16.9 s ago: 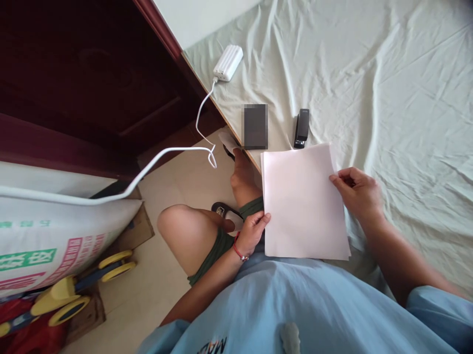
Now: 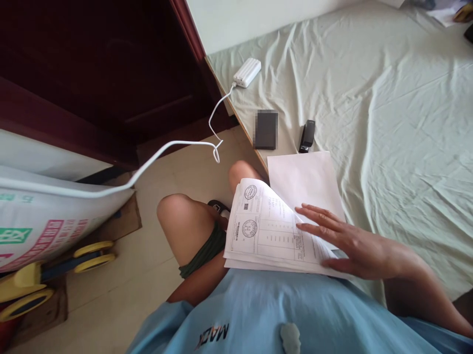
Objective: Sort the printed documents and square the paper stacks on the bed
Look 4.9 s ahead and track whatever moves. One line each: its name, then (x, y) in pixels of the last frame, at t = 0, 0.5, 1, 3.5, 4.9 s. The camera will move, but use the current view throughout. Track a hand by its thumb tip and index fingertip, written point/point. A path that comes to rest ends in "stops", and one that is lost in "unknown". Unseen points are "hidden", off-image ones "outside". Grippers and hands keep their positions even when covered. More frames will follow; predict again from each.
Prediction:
stack of white printed papers: (288, 211) (286, 216) (285, 220) (314, 203) (323, 217)
right hand: (324, 254)/(298, 224) (343, 201)/(336, 184) (345, 196)/(338, 192) (345, 182)/(346, 173) (328, 156)/(320, 159)

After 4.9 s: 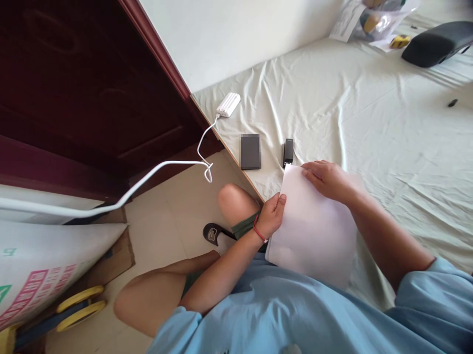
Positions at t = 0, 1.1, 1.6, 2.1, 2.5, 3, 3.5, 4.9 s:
stack of white printed papers: (312, 228) (311, 215) (313, 214) (313, 214) (313, 214) (297, 220) (292, 215) (307, 210)
left hand: (286, 194)/(292, 202) (289, 208)/(290, 219) (290, 212)/(294, 223) (287, 214)/(288, 227) (286, 214)/(288, 226) (266, 226)/(267, 237) (263, 228)/(267, 235) (267, 232)/(270, 227)
right hand: (306, 169)/(301, 172) (296, 164)/(298, 168) (296, 164)/(297, 167) (299, 155)/(295, 150) (304, 168)/(288, 158) (329, 179)/(331, 170) unknown

